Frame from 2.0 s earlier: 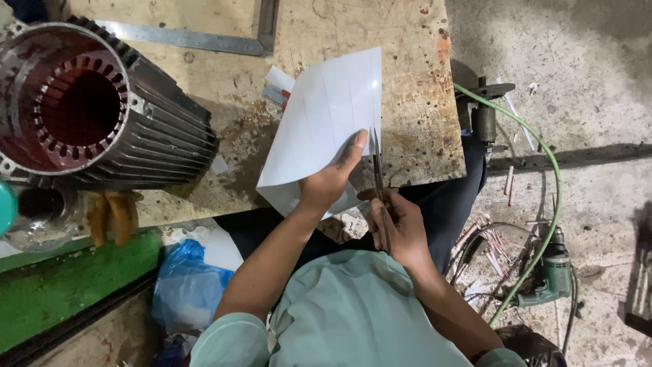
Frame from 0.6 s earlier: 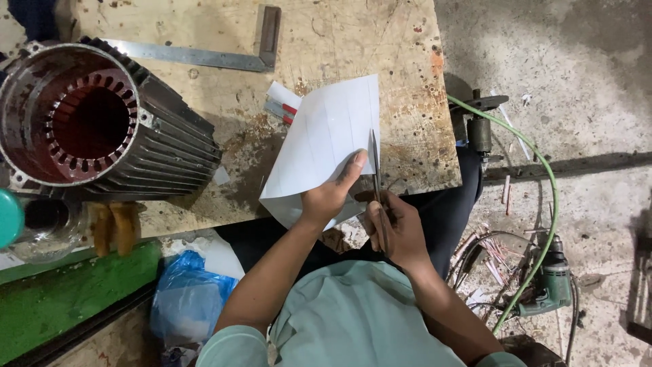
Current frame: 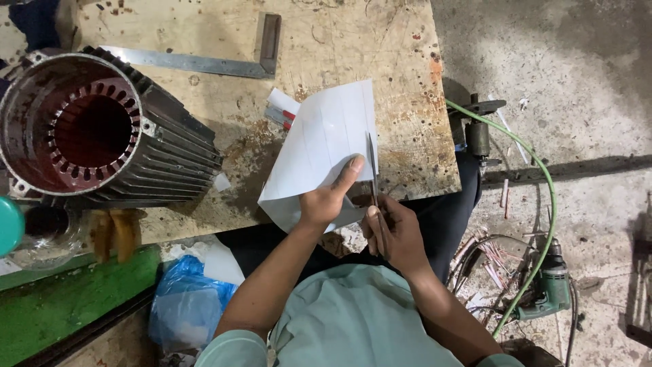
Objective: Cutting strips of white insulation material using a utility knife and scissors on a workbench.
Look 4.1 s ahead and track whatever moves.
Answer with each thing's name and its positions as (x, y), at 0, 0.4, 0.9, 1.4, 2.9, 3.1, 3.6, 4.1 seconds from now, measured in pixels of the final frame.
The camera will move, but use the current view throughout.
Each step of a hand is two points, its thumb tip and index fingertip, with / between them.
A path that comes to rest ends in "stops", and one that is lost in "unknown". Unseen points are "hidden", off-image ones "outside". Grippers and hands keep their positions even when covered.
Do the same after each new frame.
white insulation sheet: (321, 148) (326, 152) (329, 154) (331, 157) (333, 161) (333, 161) (327, 157) (330, 151)
scissors with orange handle wrap: (375, 190) (380, 187) (382, 179) (385, 172) (386, 165) (387, 163) (403, 157) (423, 149)
left hand: (368, 158)/(345, 144) (352, 171)/(357, 154) (347, 182)/(359, 167) (349, 184)/(362, 172) (348, 192)/(371, 181) (353, 195)/(374, 182) (372, 190)/(376, 169) (332, 183)/(350, 166)
right hand: (371, 206)/(356, 209) (371, 200)/(359, 216) (375, 194)/(362, 211) (375, 190)/(361, 189) (380, 181)/(363, 187) (381, 181)/(365, 180) (376, 178)/(374, 177) (400, 165)/(399, 168)

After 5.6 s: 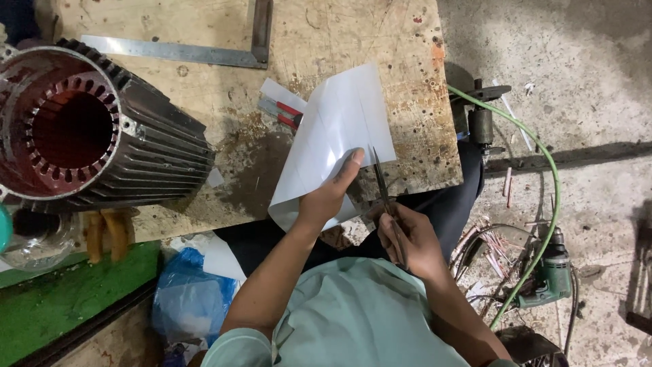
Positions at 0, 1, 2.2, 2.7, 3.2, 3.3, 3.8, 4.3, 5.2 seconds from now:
white insulation sheet: (331, 143) (334, 146) (335, 143) (334, 143) (335, 145) (336, 145) (338, 146) (340, 149) (342, 151)
scissors with orange handle wrap: (385, 200) (387, 198) (385, 183) (383, 182) (385, 175) (385, 174) (387, 168) (385, 164) (388, 161)
left hand: (329, 174)/(337, 161) (331, 178)/(344, 162) (335, 172)/(353, 158) (336, 170)/(355, 157) (338, 170)/(358, 158) (338, 170)/(358, 158) (339, 170)/(360, 159) (341, 173)/(364, 163) (350, 178)/(370, 167)
right hand: (383, 210)/(377, 235) (383, 211)/(372, 225) (379, 197)/(372, 221) (380, 196)/(372, 222) (383, 190)/(369, 205) (382, 190)/(368, 201) (383, 186)/(370, 180) (381, 183)/(367, 179) (386, 177)/(369, 183)

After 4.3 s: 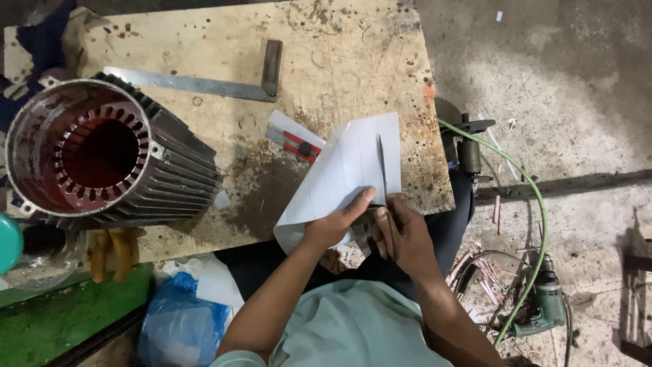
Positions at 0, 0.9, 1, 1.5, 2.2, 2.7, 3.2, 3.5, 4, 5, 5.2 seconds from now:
white insulation sheet: (341, 176) (343, 179) (344, 179) (343, 181) (341, 182) (332, 189) (325, 195) (332, 191) (337, 178) (324, 182) (347, 182)
scissors with orange handle wrap: (385, 192) (388, 189) (389, 189) (391, 187) (390, 184) (384, 189) (396, 189) (408, 183) (402, 227) (436, 206) (431, 185)
left hand: (342, 200)/(363, 190) (351, 204)/(370, 194) (349, 205)/(369, 193) (360, 208)/(363, 195) (357, 209)/(367, 196) (346, 212)/(360, 202) (334, 216)/(352, 206) (349, 213)/(344, 191) (359, 194)/(345, 170) (354, 202)/(351, 182) (375, 219)/(367, 192)
right hand: (382, 209)/(368, 205) (386, 204)/(370, 209) (385, 204)/(370, 214) (386, 200)/(373, 214) (387, 199)/(376, 215) (380, 201)/(370, 220) (375, 204)/(373, 213) (384, 193)/(391, 190) (400, 241)/(392, 250) (406, 236)/(409, 220) (392, 199)/(405, 193)

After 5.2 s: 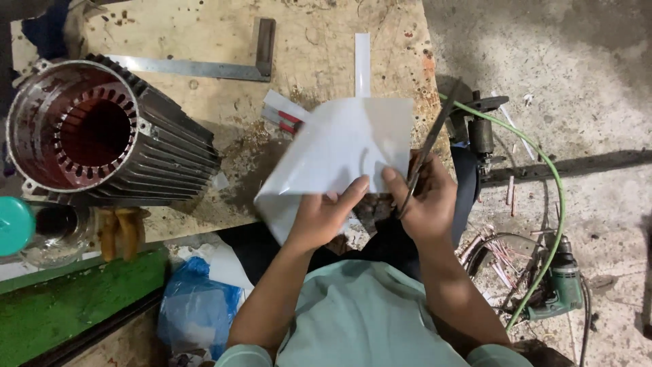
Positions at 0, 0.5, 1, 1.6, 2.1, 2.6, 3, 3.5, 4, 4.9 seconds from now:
white insulation sheet: (338, 153) (365, 158) (367, 196) (333, 195) (345, 166) (330, 174) (336, 178) (338, 194) (325, 151) (324, 151)
scissors with orange handle wrap: (425, 153) (430, 161) (420, 210) (416, 177) (405, 166) (411, 180) (443, 187) (448, 99) (424, 196) (391, 205)
left hand: (366, 188)/(359, 163) (375, 227)/(365, 173) (369, 182)/(380, 139) (366, 164)/(342, 165) (362, 134)/(355, 111) (371, 133)/(359, 122) (371, 132)/(361, 127) (381, 164)/(369, 155) (360, 100)/(336, 105) (363, 102)/(346, 102)
right hand: (385, 169)/(399, 163) (392, 177)/(405, 173) (383, 214)/(398, 195) (383, 188)/(395, 177) (381, 174)/(386, 172) (382, 187)/(386, 193) (410, 188)/(411, 187) (392, 127)/(413, 111) (416, 208)/(404, 205) (389, 220)/(376, 221)

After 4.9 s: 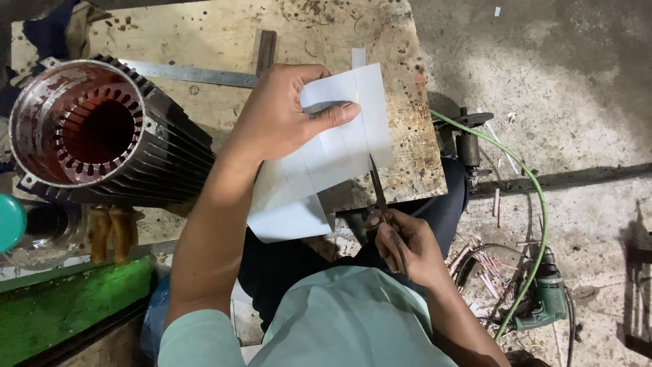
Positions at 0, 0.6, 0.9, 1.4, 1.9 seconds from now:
white insulation sheet: (321, 155) (317, 147) (331, 143) (344, 153) (337, 153)
scissors with orange handle wrap: (384, 209) (401, 192) (393, 173) (390, 180) (394, 174)
left hand: (359, 110)/(343, 111) (346, 94)/(325, 99) (364, 90)/(341, 99) (377, 99)/(355, 106) (368, 99)/(346, 108)
right hand: (381, 225)/(368, 226) (395, 209)/(404, 198) (383, 186)/(396, 176) (373, 191)/(380, 164) (466, 190)/(464, 181)

